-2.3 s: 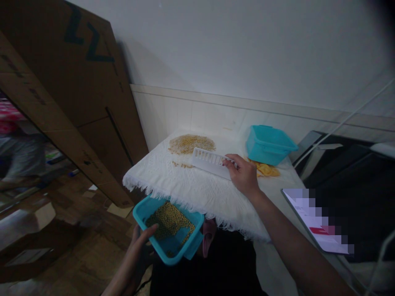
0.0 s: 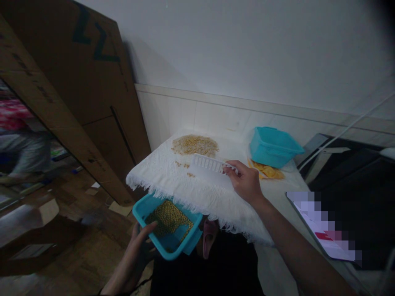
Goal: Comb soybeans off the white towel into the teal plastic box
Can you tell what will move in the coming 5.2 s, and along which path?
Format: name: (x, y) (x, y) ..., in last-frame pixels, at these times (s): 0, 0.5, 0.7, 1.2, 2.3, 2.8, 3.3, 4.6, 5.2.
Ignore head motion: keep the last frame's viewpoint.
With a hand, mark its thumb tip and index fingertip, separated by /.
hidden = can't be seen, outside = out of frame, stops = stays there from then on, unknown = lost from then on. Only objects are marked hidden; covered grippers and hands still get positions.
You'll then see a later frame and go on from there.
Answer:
teal plastic box with soybeans: (168, 225) (167, 224) (167, 224) (164, 220) (166, 222) (165, 221) stops
white plastic comb: (212, 169) (210, 172) (210, 174) (198, 181) (207, 165) (201, 170) (189, 185) (199, 164) (198, 164)
left hand: (160, 219)/(152, 215) (158, 219)/(150, 214) (158, 218)/(150, 214) (155, 217)/(148, 213) (156, 217)/(148, 213) (155, 216)/(148, 212) stops
right hand: (224, 167)/(223, 167) (224, 170)/(222, 169) (224, 172)/(223, 172) (213, 181)/(210, 180) (220, 165)/(218, 163) (215, 168)/(213, 167) (206, 183)/(202, 182) (212, 160)/(210, 159) (212, 162)/(210, 161)

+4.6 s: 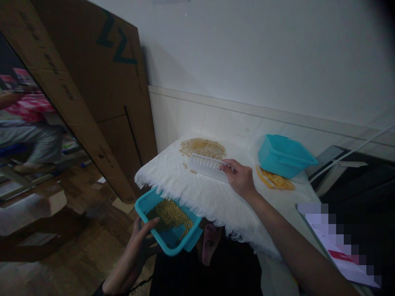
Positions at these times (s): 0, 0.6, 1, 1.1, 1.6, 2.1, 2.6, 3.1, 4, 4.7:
teal plastic box with soybeans: (169, 220) (169, 220) (169, 220) (169, 220) (169, 219) (169, 219) (169, 219) (167, 219) (160, 214) (160, 214)
white plastic comb: (208, 167) (207, 167) (208, 170) (208, 171) (210, 177) (201, 190) (196, 181) (195, 160) (188, 170) (178, 196)
left hand: (162, 215)/(152, 210) (161, 216)/(152, 211) (161, 216)/(152, 210) (161, 216)/(152, 210) (161, 216)/(152, 210) (162, 216)/(148, 212) (162, 215)/(149, 211) (160, 214)/(149, 210) (152, 211)/(141, 208) (153, 211)/(141, 207)
right hand: (222, 165)/(220, 164) (222, 166)/(219, 165) (223, 168)/(221, 168) (224, 169)/(222, 168) (226, 174)/(224, 174) (220, 192)/(215, 191) (212, 184)/(207, 182) (205, 160)/(203, 157) (201, 170)/(198, 168) (196, 195)/(189, 193)

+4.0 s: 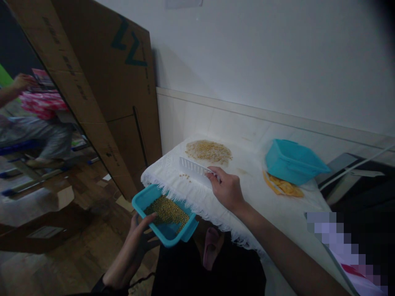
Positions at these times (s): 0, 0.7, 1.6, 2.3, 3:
white plastic comb: (195, 172) (187, 198) (212, 176) (246, 180) (243, 177)
right hand: (209, 172)/(206, 171) (204, 198)/(197, 195) (221, 172)/(225, 174) (256, 178)/(262, 179) (252, 174)/(259, 175)

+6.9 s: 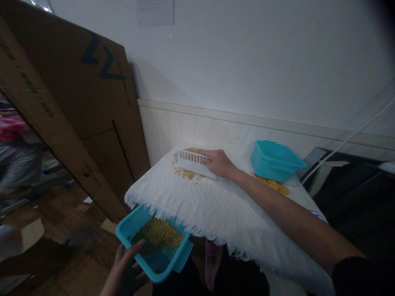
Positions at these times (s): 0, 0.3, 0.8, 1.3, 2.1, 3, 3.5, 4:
white plastic comb: (194, 163) (191, 164) (188, 162) (181, 165) (178, 175) (170, 168) (174, 181) (166, 182)
right hand: (203, 160)/(199, 162) (199, 161)/(195, 163) (193, 160)/(189, 158) (189, 166)/(179, 163) (190, 177)/(185, 175) (180, 166)/(172, 166) (189, 177)/(179, 176) (172, 181)/(165, 175)

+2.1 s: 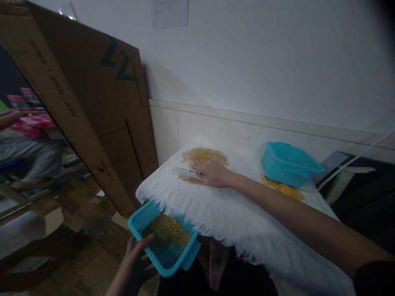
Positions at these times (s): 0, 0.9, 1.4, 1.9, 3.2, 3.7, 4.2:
white plastic comb: (188, 173) (179, 166) (183, 179) (176, 179) (204, 171) (195, 163) (196, 176)
right hand: (199, 176)/(194, 173) (189, 165)/(182, 165) (198, 176)/(188, 174) (181, 179)/(175, 173) (210, 172)/(206, 164) (201, 163)/(193, 158) (208, 177)/(203, 178)

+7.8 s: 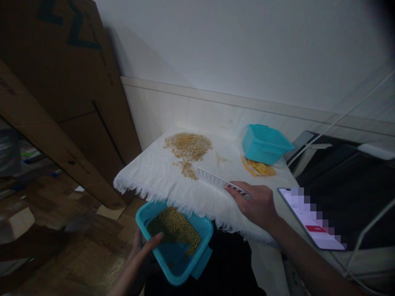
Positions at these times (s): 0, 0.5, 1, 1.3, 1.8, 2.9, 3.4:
teal plastic box with soybeans: (175, 241) (171, 238) (169, 235) (168, 233) stops
white plastic comb: (219, 184) (216, 183) (210, 189) (206, 200) (213, 175) (210, 183) (203, 201)
right hand: (229, 186)/(227, 187) (226, 187)/(224, 187) (220, 190)/(218, 191) (216, 201)/(212, 203) (222, 177)/(221, 176) (218, 183)/(217, 184) (214, 198)/(212, 199)

